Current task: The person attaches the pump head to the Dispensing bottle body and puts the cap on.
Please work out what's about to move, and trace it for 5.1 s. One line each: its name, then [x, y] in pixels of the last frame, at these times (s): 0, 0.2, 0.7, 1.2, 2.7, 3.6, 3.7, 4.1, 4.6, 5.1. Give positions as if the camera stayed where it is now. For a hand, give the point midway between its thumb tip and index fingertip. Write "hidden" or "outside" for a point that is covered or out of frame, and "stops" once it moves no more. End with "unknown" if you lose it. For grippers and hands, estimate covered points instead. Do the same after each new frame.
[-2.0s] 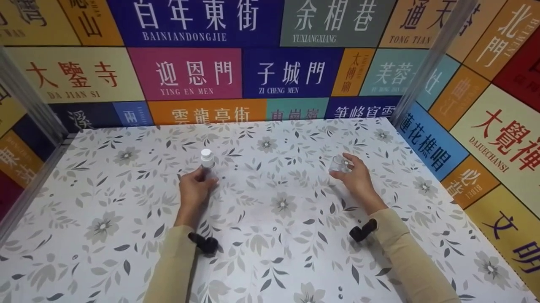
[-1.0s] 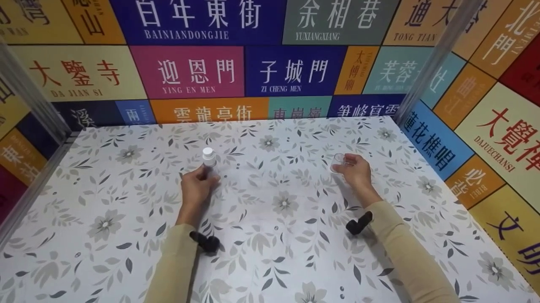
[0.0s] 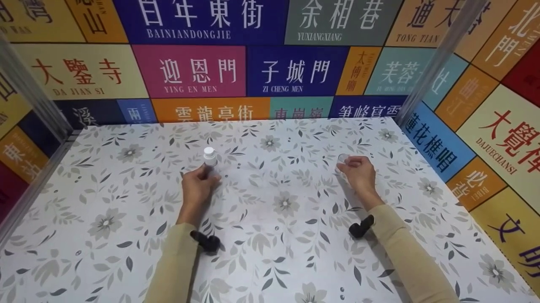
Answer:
clear plastic cap: [343, 161] [344, 160] [343, 158] [341, 156] [332, 155] [323, 158] [321, 159] [314, 159] [306, 157] [301, 156]
right hand: [349, 158] [349, 157] [348, 155] [346, 152] [335, 151] [325, 153] [322, 154] [316, 155] [308, 153] [303, 151]

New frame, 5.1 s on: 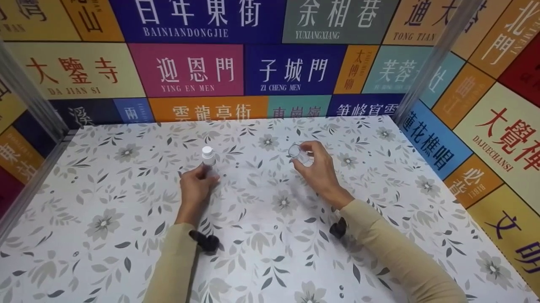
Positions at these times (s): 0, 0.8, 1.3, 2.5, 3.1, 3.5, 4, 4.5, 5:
clear plastic cap: [300, 155] [285, 156] [279, 157] [262, 158] [257, 157] [252, 154] [245, 151] [237, 150] [230, 148]
right hand: [301, 149] [288, 152] [279, 153] [264, 154] [261, 153] [257, 150] [251, 147] [245, 145] [237, 142]

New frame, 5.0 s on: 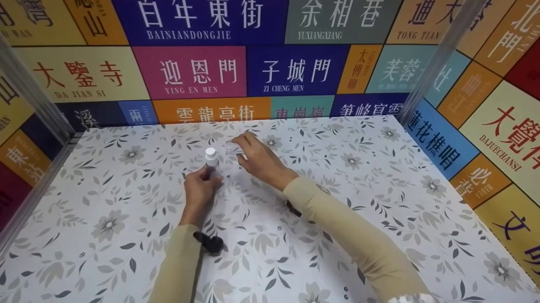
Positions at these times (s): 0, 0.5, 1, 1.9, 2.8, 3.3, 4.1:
clear plastic cap: [234, 149] [224, 148] [220, 148] [214, 147] [209, 155] stops
right hand: [240, 144] [233, 142] [230, 142] [219, 141] [213, 147] stops

